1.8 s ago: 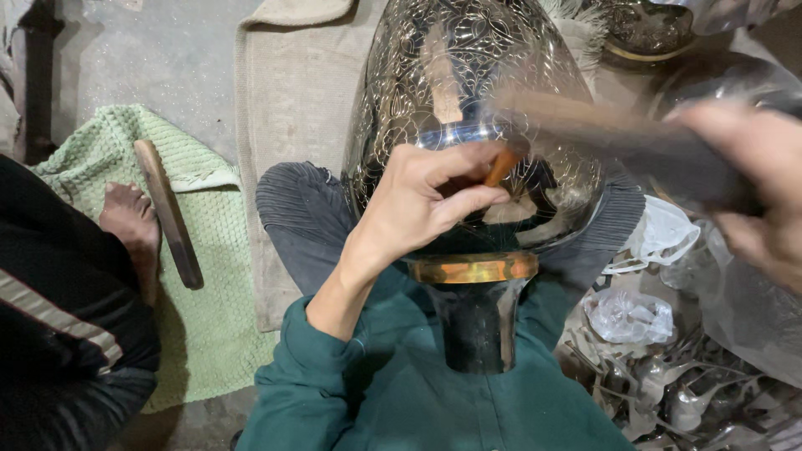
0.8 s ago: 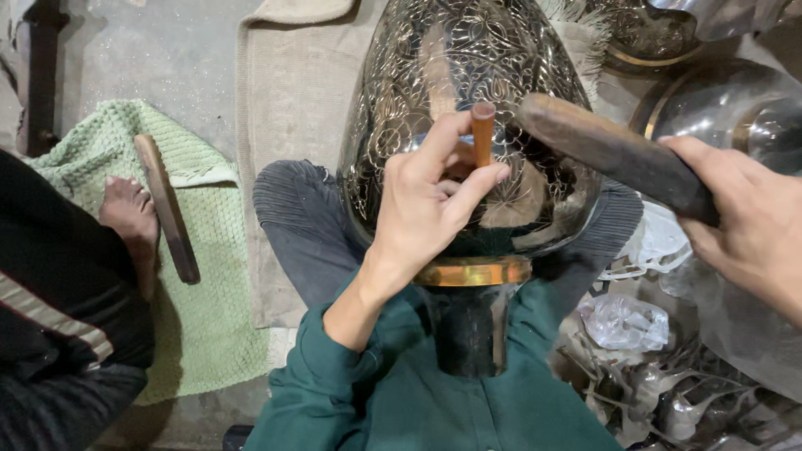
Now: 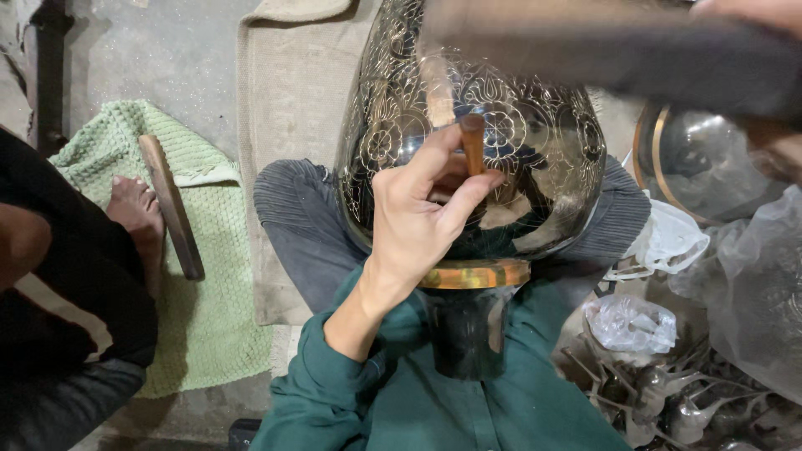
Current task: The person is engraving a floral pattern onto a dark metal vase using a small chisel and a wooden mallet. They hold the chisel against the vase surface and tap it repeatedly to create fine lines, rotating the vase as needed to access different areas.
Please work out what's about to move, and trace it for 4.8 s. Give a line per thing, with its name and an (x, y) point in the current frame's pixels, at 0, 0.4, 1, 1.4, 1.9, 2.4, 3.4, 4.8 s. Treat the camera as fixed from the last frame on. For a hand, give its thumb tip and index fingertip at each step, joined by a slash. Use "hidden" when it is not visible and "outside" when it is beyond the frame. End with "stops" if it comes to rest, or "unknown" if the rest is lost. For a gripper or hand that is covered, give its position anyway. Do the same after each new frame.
small orange-handled chisel: (474, 148) (494, 145) (537, 167) (519, 164) (493, 143) (491, 151) (418, 212) (452, 161)
flat wooden mallet stick: (614, 48) (639, 102) (774, 114) (663, 140) (637, 152) (703, 47) (411, 153) (590, 120)
left hand: (494, 175)/(476, 118) (508, 177)/(498, 125) (523, 201)/(542, 150) (516, 197)/(516, 154) (506, 179)/(504, 117) (502, 187)/(493, 140) (453, 205)/(443, 197) (482, 181)/(449, 130)
right hand: (693, 125)/(685, 67) (702, 139)/(694, 91) (720, 216)/(725, 151) (722, 197)/(720, 132) (706, 207)/(690, 135) (723, 131)/(728, 126) (561, 129)/(513, 82) (694, 133)/(647, 81)

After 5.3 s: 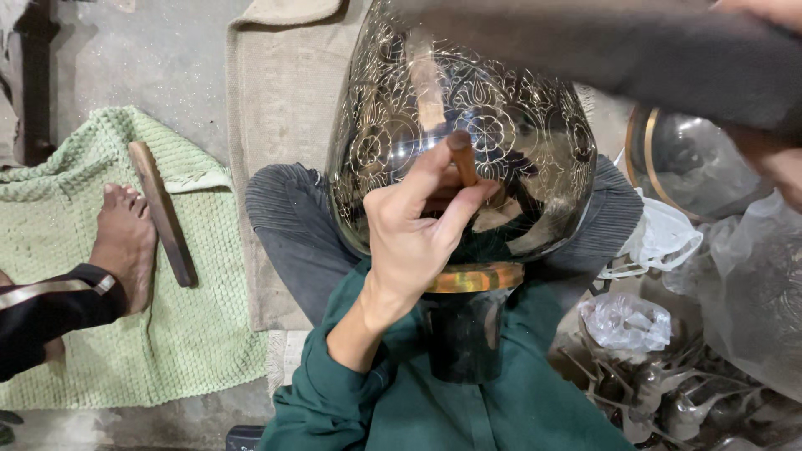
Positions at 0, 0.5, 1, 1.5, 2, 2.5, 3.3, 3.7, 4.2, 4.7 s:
small orange-handled chisel: (465, 160) (535, 167) (559, 175) (550, 177) (497, 155) (472, 165) (432, 181) (445, 187) (486, 153) (514, 168)
flat wooden mallet stick: (614, 50) (675, 164) (670, 224) (673, 186) (649, 111) (514, 147) (506, 71) (554, 137) (620, 159) (684, 128)
left hand: (484, 186)/(465, 138) (530, 201)/(551, 147) (548, 217)/(581, 170) (539, 209)/(568, 162) (503, 186)/(497, 143) (470, 197)/(452, 187) (469, 183)/(448, 183) (467, 184)/(451, 172) (498, 192)/(500, 123) (508, 202)/(518, 152)
right hand: (697, 114)/(683, 71) (715, 215)/(724, 157) (664, 255)/(704, 218) (689, 242)/(708, 218) (683, 163)/(673, 116) (673, 139)/(633, 87) (673, 125)/(642, 64) (690, 120)/(648, 65) (693, 217)/(676, 138) (718, 186)/(710, 137)

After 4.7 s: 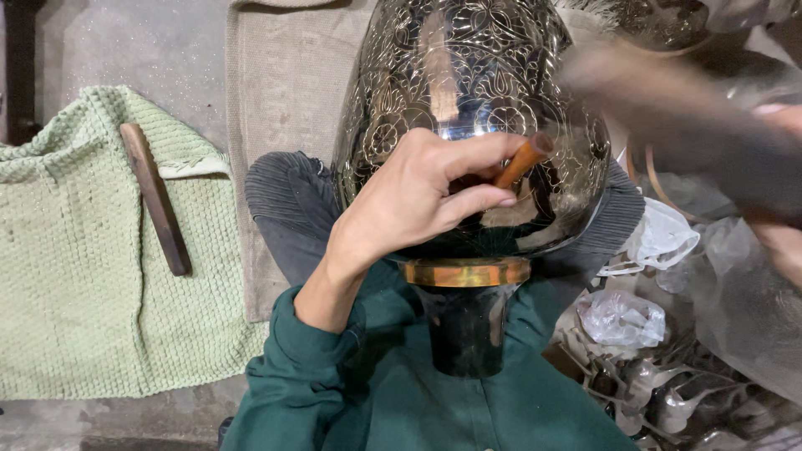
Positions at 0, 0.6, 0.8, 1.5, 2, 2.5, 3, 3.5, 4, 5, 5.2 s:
small orange-handled chisel: (521, 163) (473, 166) (443, 188) (437, 172) (477, 162) (548, 189) (556, 201) (554, 196) (516, 151) (505, 162) (500, 164)
flat wooden mallet stick: (689, 128) (627, 131) (566, 133) (574, 100) (613, 109) (765, 191) (640, 237) (669, 227) (642, 199) (634, 163) (621, 162)
left hand: (514, 198)/(526, 147) (484, 191)/(479, 144) (470, 192)/(452, 174) (472, 184)/(453, 163) (487, 187)/(479, 160) (532, 225)/(556, 186) (535, 233)/(570, 199) (535, 227)/(566, 194) (520, 195)/(535, 130) (507, 198)/(522, 139) (500, 201)/(516, 139)
right hand: (720, 188)/(714, 138) (705, 152)/(688, 96) (688, 126)/(660, 72) (676, 119)/(652, 54) (711, 143)/(694, 67) (694, 272)/(731, 208) (627, 266)/(674, 241) (653, 258)/(698, 232) (644, 252)/(674, 200) (694, 212)/(687, 152) (682, 225)/(677, 156)

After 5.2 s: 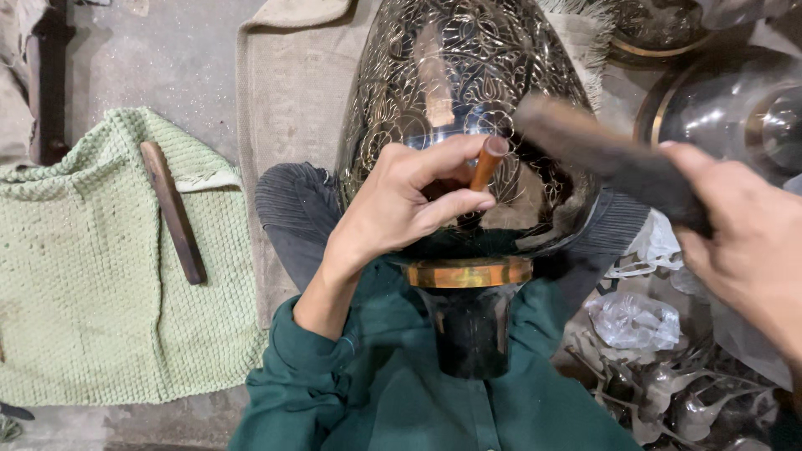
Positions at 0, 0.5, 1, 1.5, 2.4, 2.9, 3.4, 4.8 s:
small orange-handled chisel: (486, 165) (512, 185) (521, 201) (438, 118) (465, 103) (446, 117) (434, 121) (554, 184)
flat wooden mallet stick: (614, 160) (688, 172) (748, 207) (614, 165) (616, 20) (592, 3) (570, 24) (656, 223)
left hand: (489, 201)/(500, 140) (498, 214)/(523, 165) (501, 227)/(529, 185) (461, 142)/(448, 108) (483, 140)/(474, 82) (472, 142)/(455, 109) (466, 140)/(438, 94) (521, 215)/(569, 180)
right hand: (682, 221)/(669, 150) (674, 215)/(693, 182) (676, 232)/(688, 194) (670, 215)/(665, 152) (679, 95)/(633, 18) (666, 79)/(610, 11) (665, 71)/(609, 7) (658, 246)/(701, 229)

